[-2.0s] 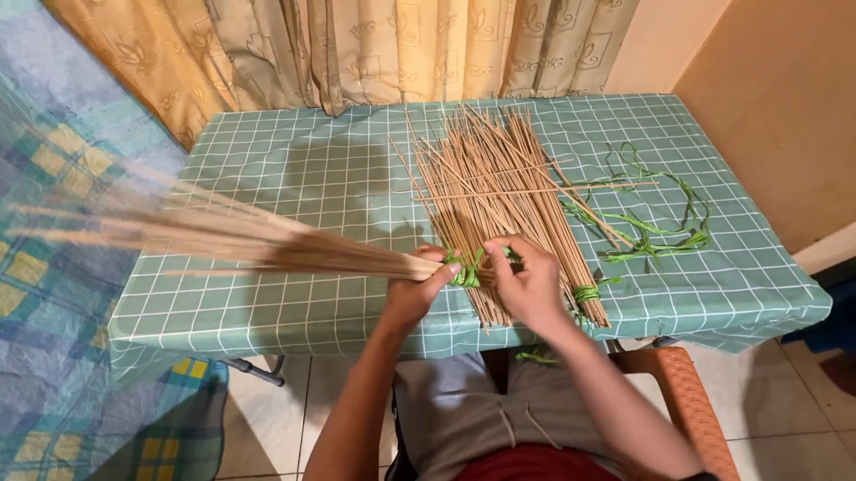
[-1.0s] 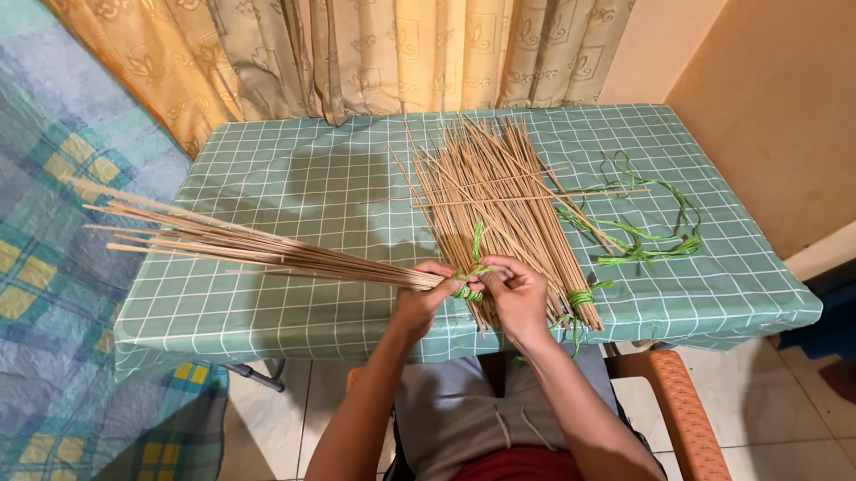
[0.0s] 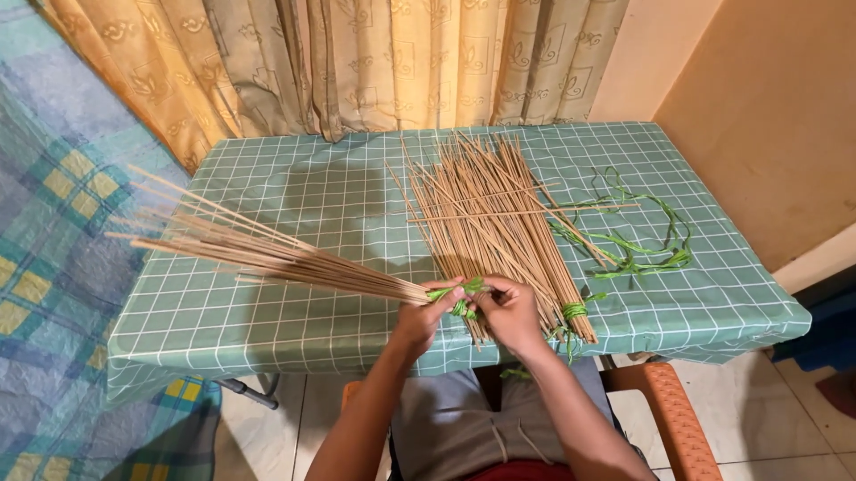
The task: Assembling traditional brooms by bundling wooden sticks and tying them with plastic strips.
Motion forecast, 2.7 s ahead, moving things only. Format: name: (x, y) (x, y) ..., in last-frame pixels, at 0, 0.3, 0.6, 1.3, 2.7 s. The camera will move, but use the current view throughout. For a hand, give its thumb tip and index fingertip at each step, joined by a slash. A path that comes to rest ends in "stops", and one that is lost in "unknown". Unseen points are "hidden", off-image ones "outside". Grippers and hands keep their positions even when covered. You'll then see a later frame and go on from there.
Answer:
tied bundle of wooden sticks: (321, 269) (324, 267) (312, 280) (317, 274) (346, 248)
green plastic strip: (463, 297) (462, 299) (473, 299) (454, 296) (458, 316)
left hand: (466, 290)/(464, 283) (471, 287)/(465, 276) (470, 305)/(474, 294) (469, 298)/(463, 284) (452, 276)/(434, 249)
right hand: (475, 295)/(467, 286) (469, 285)/(468, 276) (470, 279)/(471, 275) (471, 292)/(456, 288) (443, 325)/(445, 302)

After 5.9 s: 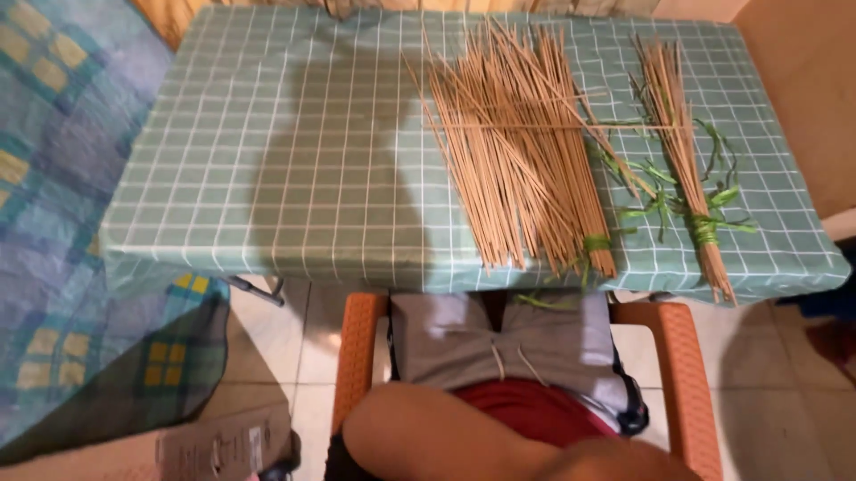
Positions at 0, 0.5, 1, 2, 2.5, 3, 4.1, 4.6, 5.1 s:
loose bunch of wooden sticks: hidden hidden hidden (539, 168) (535, 191) (483, 248) (471, 257) (470, 222) (455, 179)

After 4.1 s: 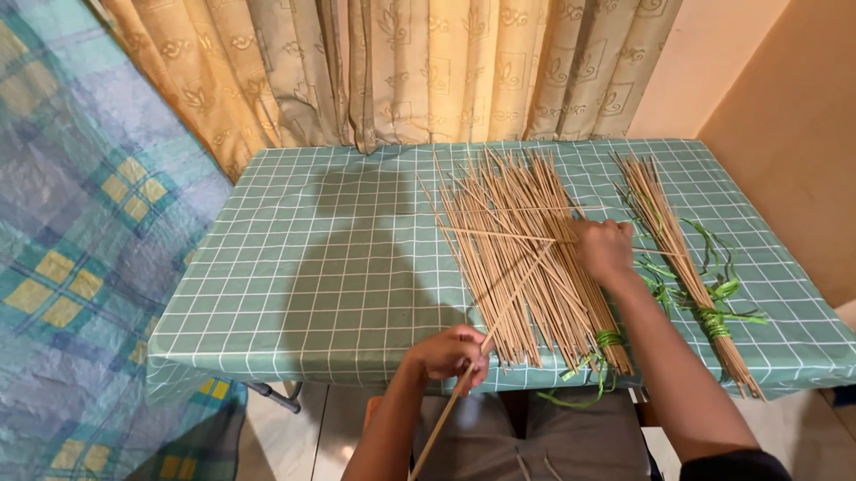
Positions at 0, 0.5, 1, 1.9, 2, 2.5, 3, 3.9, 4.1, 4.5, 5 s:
loose bunch of wooden sticks: (484, 347) (480, 314) (465, 274) (462, 267) (460, 268) (462, 271) (469, 275) (469, 257) (496, 252) (474, 240) (472, 237)
left hand: (482, 363)/(478, 365) (491, 315)/(492, 322) (478, 277)/(482, 282) (475, 271)/(484, 267) (473, 268)/(485, 269) (468, 269)/(478, 275) (467, 271)/(477, 273) (484, 267)/(500, 262) (492, 277)/(523, 288) (476, 282)/(490, 296) (474, 279)/(489, 293)
right hand: (582, 243)/(576, 240) (573, 238)/(572, 235) (566, 252)/(561, 249) (507, 299)/(498, 293) (500, 299)/(490, 295) (493, 312)/(495, 290) (495, 319)/(489, 313) (561, 329)/(574, 304) (521, 340)/(545, 310) (538, 312)/(536, 303) (565, 308)/(556, 287)

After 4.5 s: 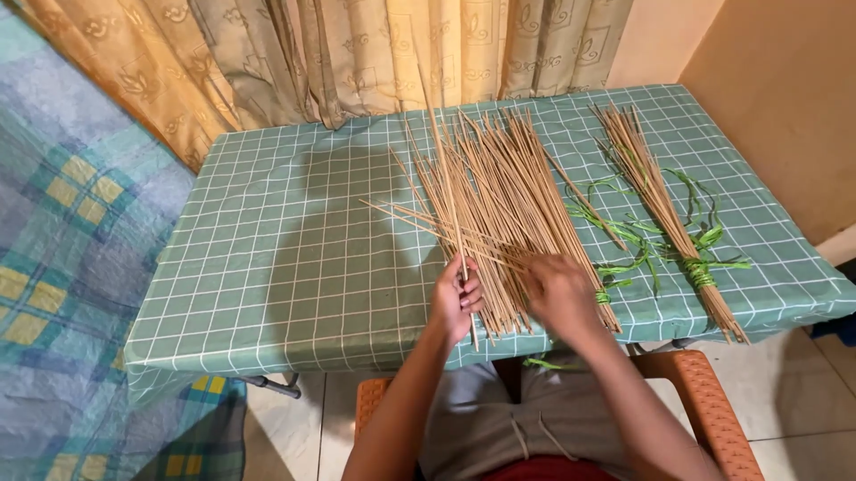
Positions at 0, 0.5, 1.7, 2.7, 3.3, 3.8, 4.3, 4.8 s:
loose bunch of wooden sticks: (452, 214) (450, 212) (423, 218) (421, 212) (431, 213) (425, 210) (450, 206) (430, 210)
left hand: (458, 257)/(473, 270) (456, 255)/(472, 268) (441, 256)/(463, 270) (440, 254)/(463, 263) (445, 256)/(465, 266) (442, 255)/(464, 266) (465, 256)/(481, 271) (449, 258)/(468, 271)
right hand: (524, 282)/(521, 273) (551, 275)/(540, 254) (472, 340)/(478, 327) (486, 313)/(490, 311) (536, 282)/(538, 266) (555, 270)/(556, 270) (482, 315)/(482, 307) (484, 333)/(489, 323)

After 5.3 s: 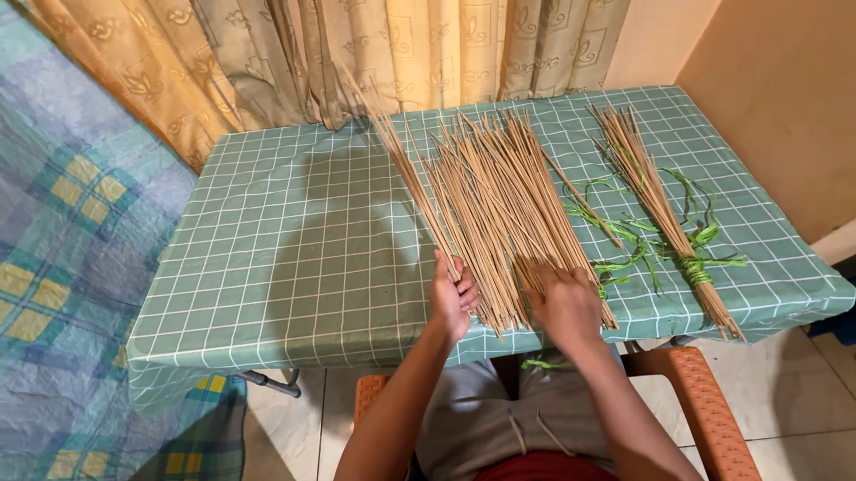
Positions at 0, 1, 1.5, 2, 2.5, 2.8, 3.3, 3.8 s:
loose bunch of wooden sticks: (420, 200) (442, 201) (414, 204) (421, 212) (429, 208) (427, 202) stops
left hand: (434, 252)/(459, 270) (462, 249)/(480, 264) (450, 249)/(457, 268) (455, 250)/(462, 268) stops
right hand: (527, 291)/(532, 273) (493, 315)/(486, 321) (463, 328)/(460, 321) (492, 299)/(492, 293) (527, 294)/(528, 282) (533, 293)/(527, 278) (534, 292)/(528, 267) (502, 311)/(501, 280)

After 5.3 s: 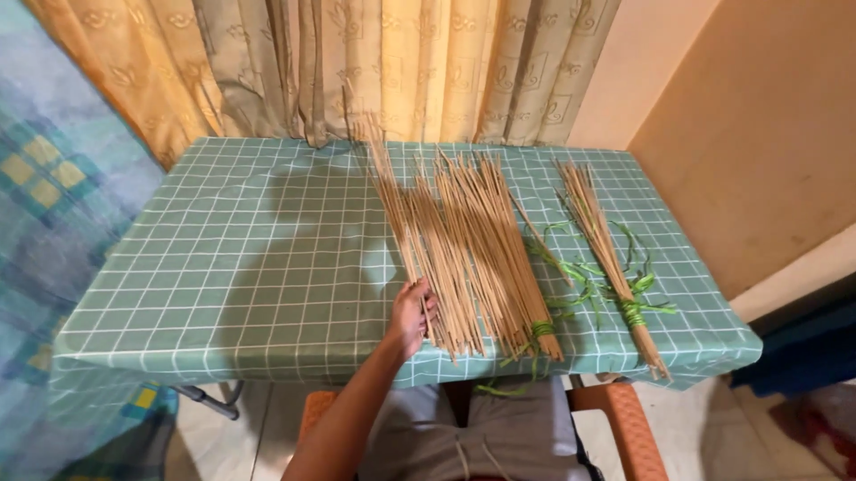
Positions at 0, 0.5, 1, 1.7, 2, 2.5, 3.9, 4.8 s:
loose bunch of wooden sticks: (397, 224) (401, 228) (402, 229) (401, 226) (399, 223) (416, 224) (397, 233) (411, 233)
left hand: (424, 277)/(425, 294) (431, 281)/(433, 302) (430, 287)/(421, 287) (426, 278)/(424, 295) (423, 278)/(429, 293) (439, 279)/(443, 297) (403, 270)/(424, 287) (431, 277)/(435, 286)

